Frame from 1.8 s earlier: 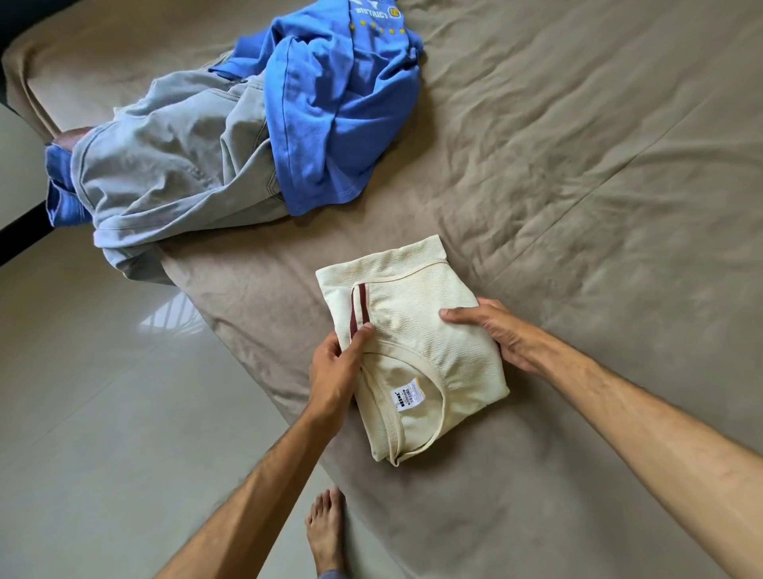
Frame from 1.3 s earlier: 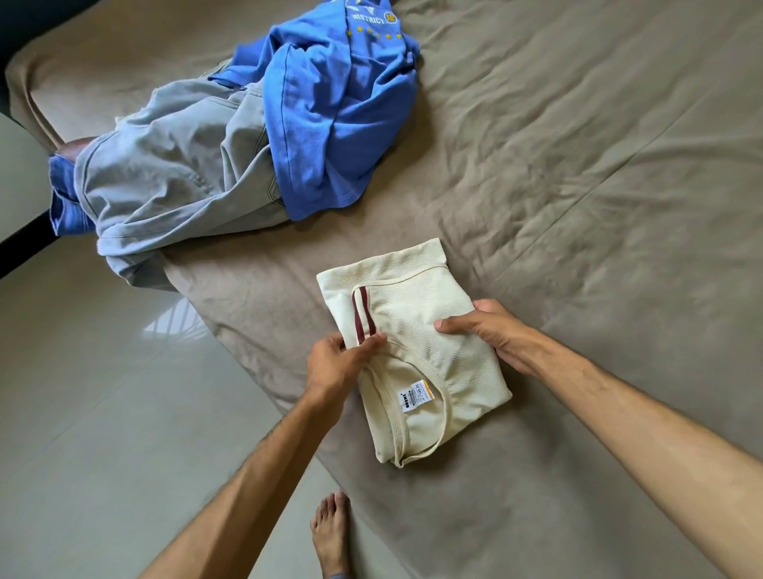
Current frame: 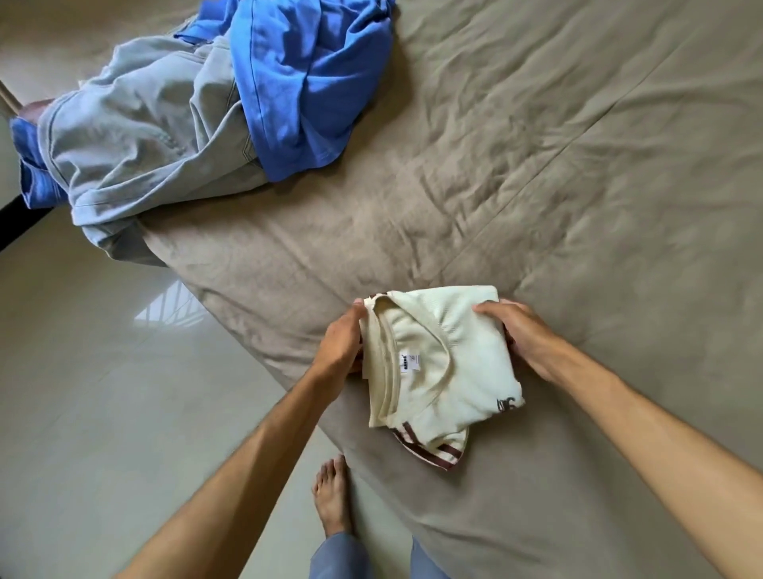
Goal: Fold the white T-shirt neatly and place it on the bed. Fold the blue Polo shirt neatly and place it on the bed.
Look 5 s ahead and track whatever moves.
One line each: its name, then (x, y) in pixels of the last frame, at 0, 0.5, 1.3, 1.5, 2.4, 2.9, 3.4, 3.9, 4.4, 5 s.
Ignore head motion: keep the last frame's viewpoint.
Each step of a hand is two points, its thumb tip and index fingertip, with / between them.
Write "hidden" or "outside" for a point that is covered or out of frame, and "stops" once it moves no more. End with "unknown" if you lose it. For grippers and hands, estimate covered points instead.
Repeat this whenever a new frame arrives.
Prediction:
cream white T-shirt with maroon stripes: (439, 364) (438, 367) (452, 371) (447, 376) (443, 373) (428, 384) (453, 340) (508, 88) (486, 36) (486, 36)
left hand: (362, 296)/(385, 315) (374, 359)/(376, 364) (405, 398)/(404, 399) (394, 409)/(392, 410) (449, 410)/(417, 387) (409, 415)/(404, 401) (436, 316)/(420, 301) (514, 15)/outside (421, 51)/(422, 15) (274, 140)/(282, 100)
right hand: (471, 308)/(467, 311) (484, 382)/(492, 380) (478, 435)/(444, 411) (471, 425)/(459, 420) (457, 425)/(451, 439) (475, 367)/(475, 366) (500, 364)/(487, 344) (527, 106)/(522, 108) (441, 144)/(444, 136) (373, 178)/(387, 164)

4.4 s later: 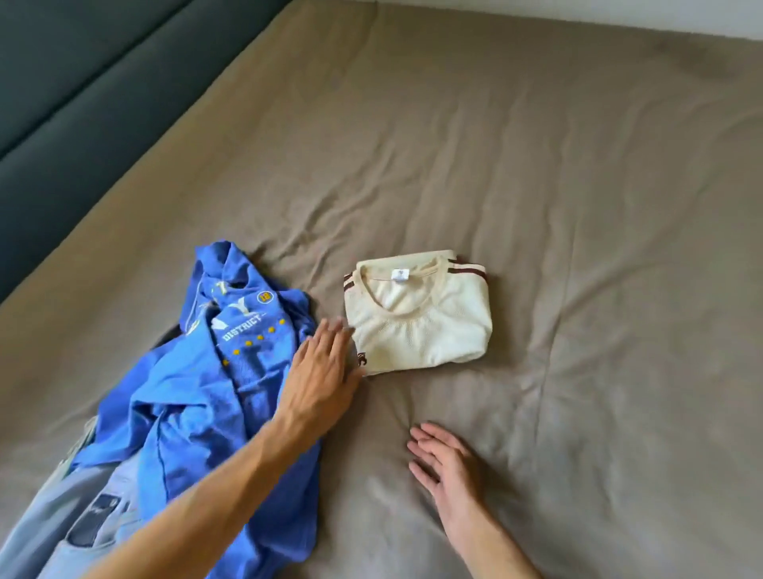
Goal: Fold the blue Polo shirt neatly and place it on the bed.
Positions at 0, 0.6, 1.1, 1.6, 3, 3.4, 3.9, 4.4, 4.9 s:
blue polo shirt with NY print: (221, 400) (221, 400) (221, 400) (249, 398) hidden hidden hidden hidden hidden
left hand: (360, 370)/(346, 330) outside/(227, 555) outside/(151, 540) outside unknown
right hand: (423, 448)/(420, 430) (372, 565)/(378, 520) (224, 524)/(243, 477) (292, 571)/(292, 574) unknown

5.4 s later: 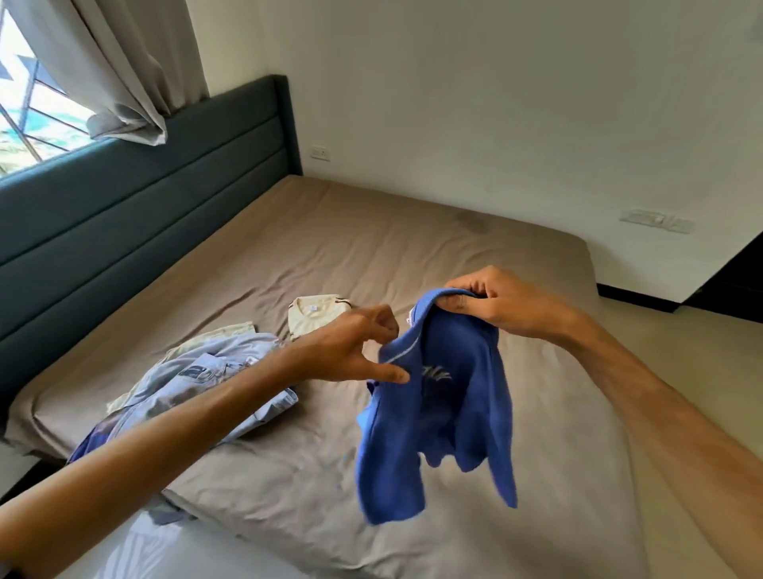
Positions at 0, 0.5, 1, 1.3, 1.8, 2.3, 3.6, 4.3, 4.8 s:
blue polo shirt with NY print: (439, 400) (431, 383) (395, 369) (418, 329) (444, 327) (469, 383) (317, 324) (377, 335) (447, 462)
left hand: (405, 371)/(388, 359) (392, 345)/(374, 327) (355, 311)/(374, 301) (346, 293)/(353, 288) (348, 316)/(346, 312) (393, 289)/(393, 293) (371, 217)/(378, 220) (406, 218)/(417, 219) (461, 278)/(464, 276)
right hand: (438, 298)/(426, 306) (490, 330)/(520, 343) (497, 335)/(497, 330) (500, 309)/(496, 319) (539, 284)/(530, 290) (581, 422)/(583, 427) (311, 411)/(310, 397) (384, 472)/(370, 478) (565, 516)/(568, 527)

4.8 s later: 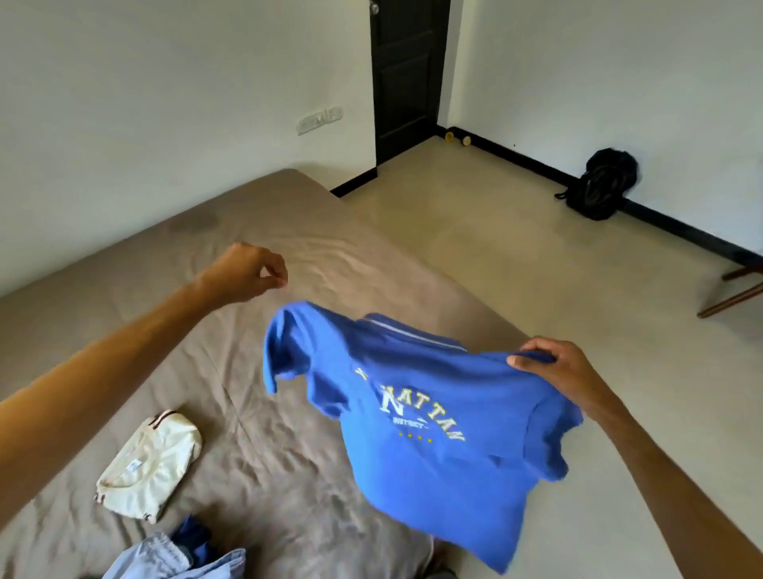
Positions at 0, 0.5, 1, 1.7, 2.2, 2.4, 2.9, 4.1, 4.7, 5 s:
blue polo shirt with NY print: (429, 424) (588, 363) (580, 332) (576, 399) (535, 430) (514, 407) (565, 293) (383, 440) (395, 442) (398, 446)
left hand: (278, 287)/(278, 283) (425, 349)/(422, 334) (498, 373)/(483, 332) (406, 418)/(410, 420) (446, 387)/(445, 406) (453, 321)/(446, 332) (438, 226)/(439, 225) outside (399, 558)/(402, 566) outside
right hand: (513, 360)/(520, 364) (554, 281)/(551, 283) (627, 252)/(614, 245) (712, 271)/(700, 272) (667, 334)/(663, 345) (646, 308)/(643, 316) (682, 234)/(677, 233) outside/(426, 572) (419, 573)/outside outside

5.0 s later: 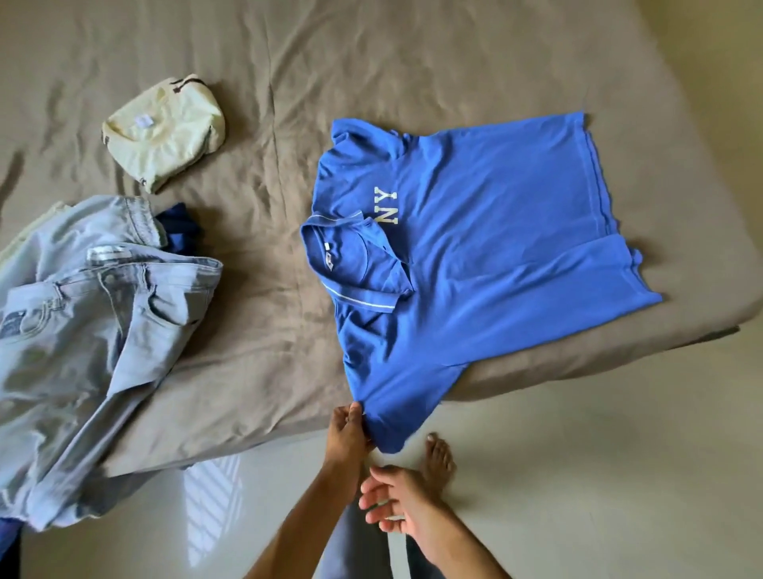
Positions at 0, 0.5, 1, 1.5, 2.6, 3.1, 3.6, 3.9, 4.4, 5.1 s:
blue polo shirt with NY print: (465, 257) (461, 247) (457, 250) (466, 247) (479, 244) (479, 251) (474, 253) (475, 242) (475, 242) (483, 221)
left hand: (358, 403)/(364, 420) (403, 417)/(398, 419) (388, 422)/(383, 447) (385, 411)/(378, 410) (608, 317)/(606, 319) (618, 365)/(618, 360) (614, 361)/(613, 359) (608, 263)/(592, 253) (555, 194)/(536, 171) (591, 210)/(563, 195)
right hand: (371, 471)/(363, 491) (425, 398)/(426, 399) (448, 422)/(440, 407) (511, 408)/(503, 399) (645, 308)/(642, 300) (677, 355)/(685, 351) (678, 353)/(661, 345) (653, 220)/(641, 221) (582, 121)/(578, 121) (602, 104)/(579, 96)

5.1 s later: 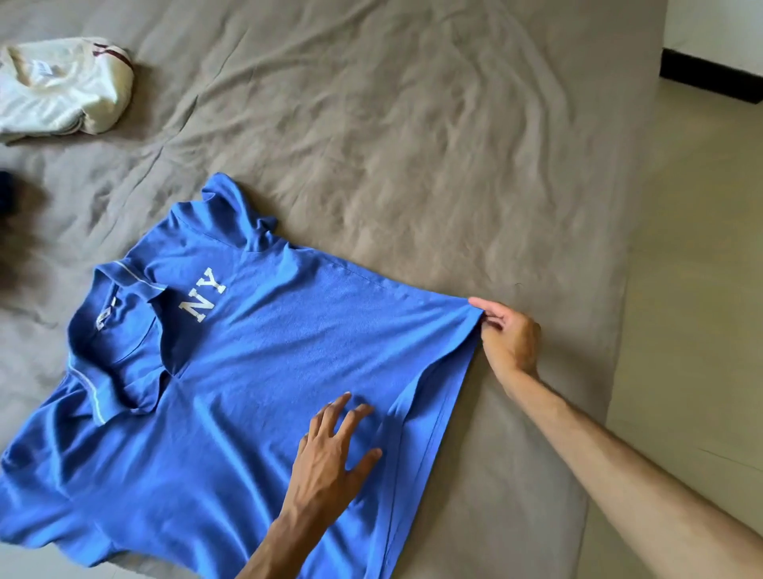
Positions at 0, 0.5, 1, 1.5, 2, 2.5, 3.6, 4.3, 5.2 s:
blue polo shirt with NY print: (250, 388) (258, 383) (262, 391) (276, 413) (265, 423) (273, 408) (232, 325) (223, 316) (237, 327)
left hand: (381, 451)/(371, 409) (416, 548)/(394, 495) (318, 575)/outside outside outside (294, 530)/(282, 523) (253, 312)/(217, 260) unknown
right hand: (487, 330)/(470, 303) (498, 305)/(495, 308) (489, 309)/(486, 313) (509, 308)/(513, 301) (531, 327)/(535, 318) (379, 359)/(372, 322) (234, 199)/(243, 200) (230, 179)/(234, 172) (293, 185)/(301, 191)

